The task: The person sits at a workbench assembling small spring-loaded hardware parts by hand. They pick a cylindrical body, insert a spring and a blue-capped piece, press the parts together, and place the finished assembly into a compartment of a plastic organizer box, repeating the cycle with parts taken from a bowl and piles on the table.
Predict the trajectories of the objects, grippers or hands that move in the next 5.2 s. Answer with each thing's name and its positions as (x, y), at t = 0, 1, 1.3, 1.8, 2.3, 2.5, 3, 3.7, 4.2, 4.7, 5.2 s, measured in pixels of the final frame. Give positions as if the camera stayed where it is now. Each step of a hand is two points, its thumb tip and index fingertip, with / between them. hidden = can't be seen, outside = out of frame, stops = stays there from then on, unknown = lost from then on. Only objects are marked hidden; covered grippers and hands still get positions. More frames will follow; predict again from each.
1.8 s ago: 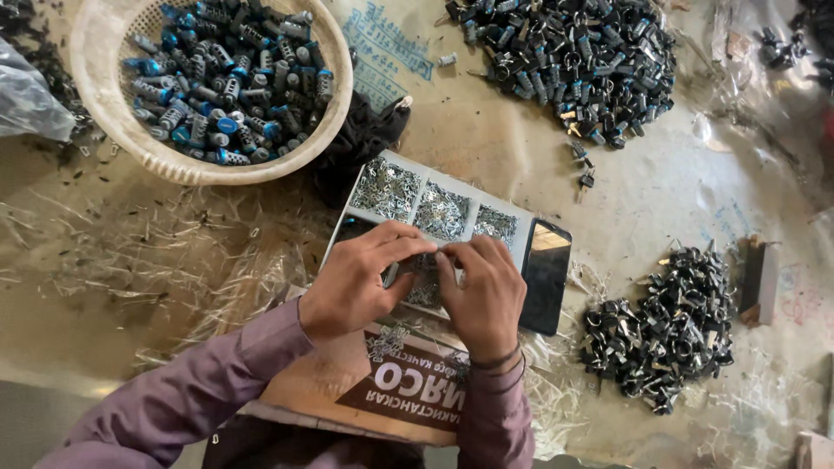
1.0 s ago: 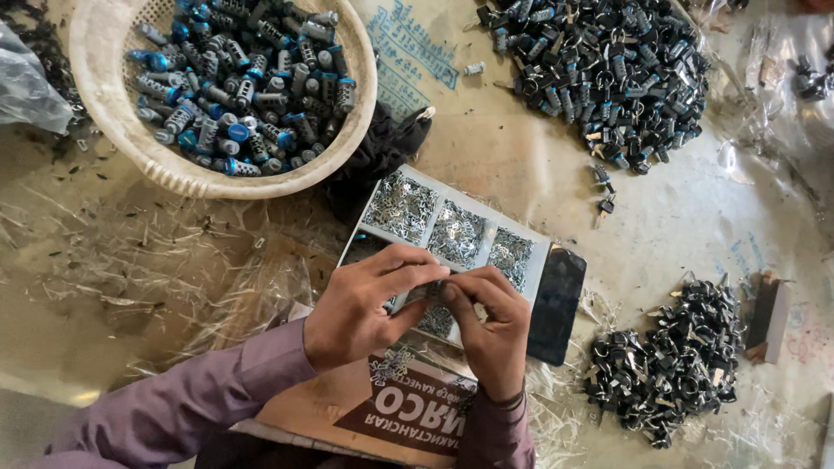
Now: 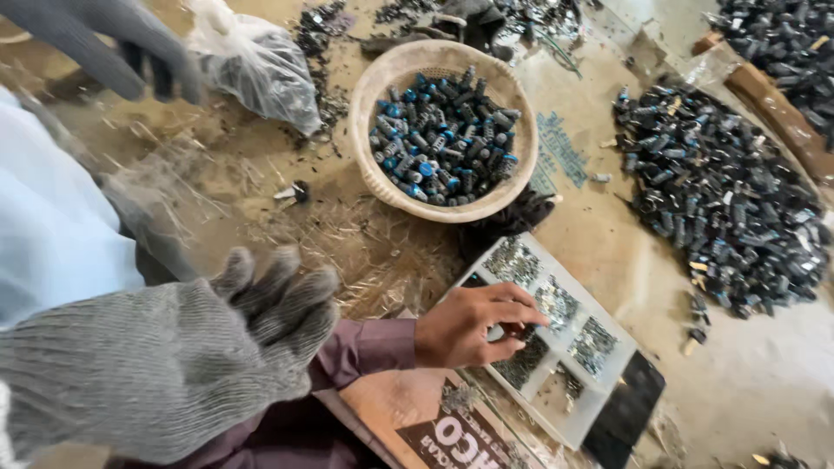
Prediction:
grey lock cylinder with blue cap: (524, 332) (531, 333) (533, 333) (534, 329) (537, 327) (537, 319) (531, 327) (520, 327) (523, 331) (521, 334) (525, 324)
red and tan packet: hidden hidden hidden hidden outside (437, 363) hidden hidden hidden hidden hidden
right hand: (571, 396)/(583, 379) (543, 416)/(554, 398) (543, 439)/(554, 423) (554, 467)/(566, 450) (581, 468)/(595, 450) (526, 384)/(530, 363) (327, 410)/(325, 314) (523, 337)/(533, 328) (535, 343)/(531, 340) (534, 343)/(528, 337) (538, 339)/(549, 329)

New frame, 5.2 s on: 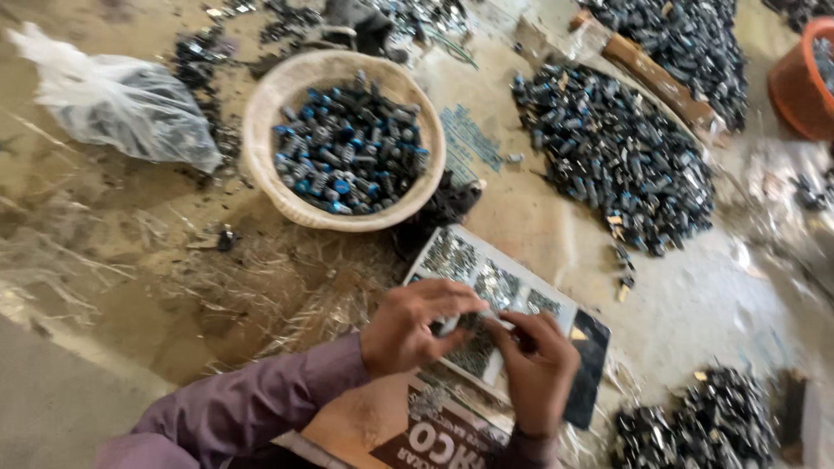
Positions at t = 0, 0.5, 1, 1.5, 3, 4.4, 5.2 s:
left hand: (470, 333)/(483, 304) (464, 342)/(477, 308) (467, 342)/(479, 312) (466, 341)/(481, 312) (459, 333)/(475, 300) (474, 347)/(479, 315) (474, 351)/(480, 318)
right hand: (491, 330)/(498, 319) (495, 330)/(493, 322) (487, 327)/(481, 331) (482, 329)/(477, 331) (473, 332)/(475, 321) (491, 334)/(485, 335) (492, 337)/(484, 339)

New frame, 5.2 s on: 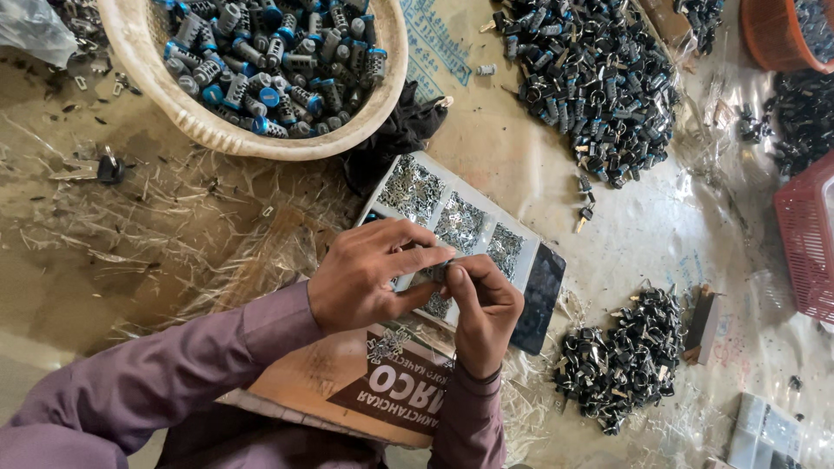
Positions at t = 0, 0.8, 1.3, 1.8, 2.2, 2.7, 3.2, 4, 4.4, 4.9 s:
grey lock cylinder with blue cap: (439, 271) (440, 268) (440, 268) (437, 273) (438, 279) (413, 275) (398, 257) (394, 254) (395, 241) (355, 429)
black-headed keys on a ring: hidden hidden hidden hidden hidden hidden hidden (621, 395) (566, 393) (500, 391)
left hand: (437, 288)/(445, 254) (432, 282)/(447, 248) (436, 285)/(448, 249) (435, 286)/(449, 254) (431, 285)/(449, 259) (411, 291)/(422, 255) (395, 266)/(406, 234) (394, 263)/(401, 231) (395, 251)/(396, 221) (350, 444)/(356, 397)
right hand: (455, 271)/(447, 272) (427, 271)/(432, 263) (457, 277)/(453, 278) (446, 281)/(448, 275) (467, 280)/(463, 285) (466, 300)/(465, 281) (662, 293)/(694, 287) (619, 398)/(628, 392) (488, 388)/(500, 383) outside

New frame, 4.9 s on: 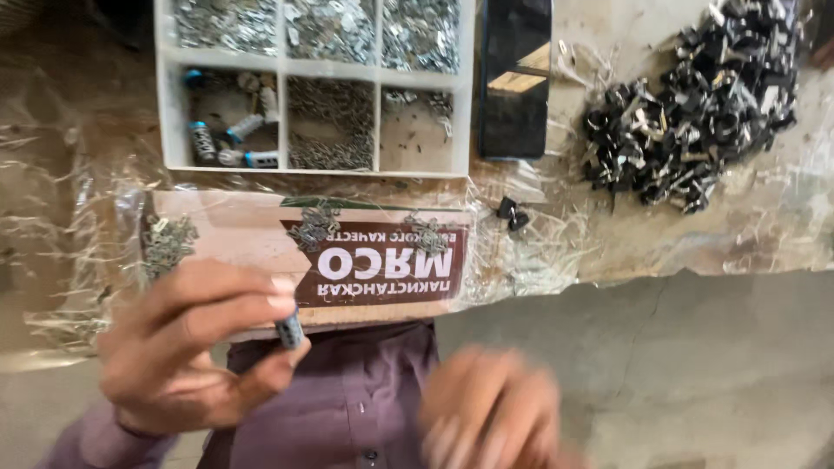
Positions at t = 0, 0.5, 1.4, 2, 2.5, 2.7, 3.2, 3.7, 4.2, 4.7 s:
grey lock cylinder with blue cap: (289, 328) (289, 346) (295, 332) (355, 353) (367, 333) (368, 330) (364, 334) (370, 330) (377, 322) (372, 317)
left hand: (293, 344)/(270, 296) (299, 355)/(272, 314) (302, 345)/(281, 301) (347, 371)/(351, 322) (360, 350)/(362, 307) (363, 348)/(367, 307) (359, 352)/(365, 310) (365, 349)/(373, 307) (371, 345)/(374, 298) (367, 338)/(367, 296)

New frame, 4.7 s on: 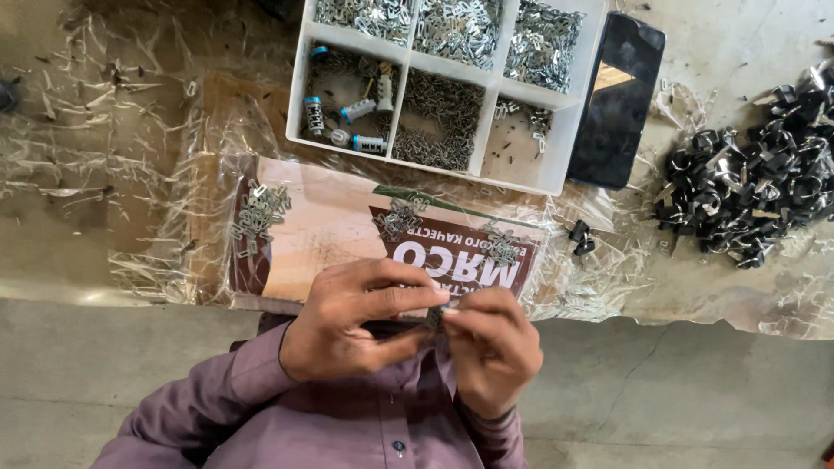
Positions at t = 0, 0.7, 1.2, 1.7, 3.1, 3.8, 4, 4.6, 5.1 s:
grey lock cylinder with blue cap: (435, 318) (391, 309) (426, 316) (420, 316) (361, 332) (411, 315) (417, 318) (417, 319) (390, 310)
left hand: (424, 337)/(438, 297) (388, 323)/(390, 282) (411, 333)/(424, 294) (408, 334)/(423, 297) (355, 346)/(350, 302) (402, 333)/(407, 290) (404, 335)/(414, 296) (405, 332)/(420, 298) (412, 355)/(434, 325)
right hand: (451, 317)/(457, 308) (421, 332)/(432, 292) (450, 324)/(461, 323) (434, 323)/(433, 316) (389, 354)/(391, 346) (458, 313)/(469, 308) (450, 325)/(461, 318) (430, 319)/(465, 333) (438, 340)/(459, 311)

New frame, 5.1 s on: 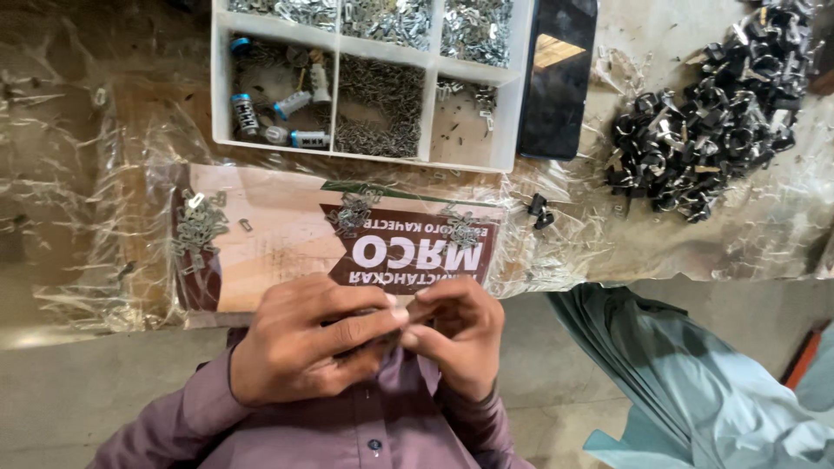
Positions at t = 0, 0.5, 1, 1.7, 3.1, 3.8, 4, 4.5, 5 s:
grey lock cylinder with blue cap: (349, 306) (316, 301) (354, 311) (364, 318) (406, 308) (414, 314) (404, 307) (412, 310) (419, 313)
left hand: (379, 349)/(396, 316) (316, 311)/(303, 274) (347, 327)/(346, 289) (359, 331)/(358, 295) (393, 325)/(404, 288) (395, 326)/(413, 294) (390, 324)/(404, 289) (400, 329)/(413, 291) (406, 331)/(418, 292)
right hand: (407, 330)/(425, 298) (345, 302)/(380, 225) (374, 318)/(390, 266) (403, 320)/(413, 311) (430, 330)/(450, 329) (421, 315)/(429, 296) (416, 302)/(447, 267) (429, 329)/(433, 320) (440, 324)/(444, 317)

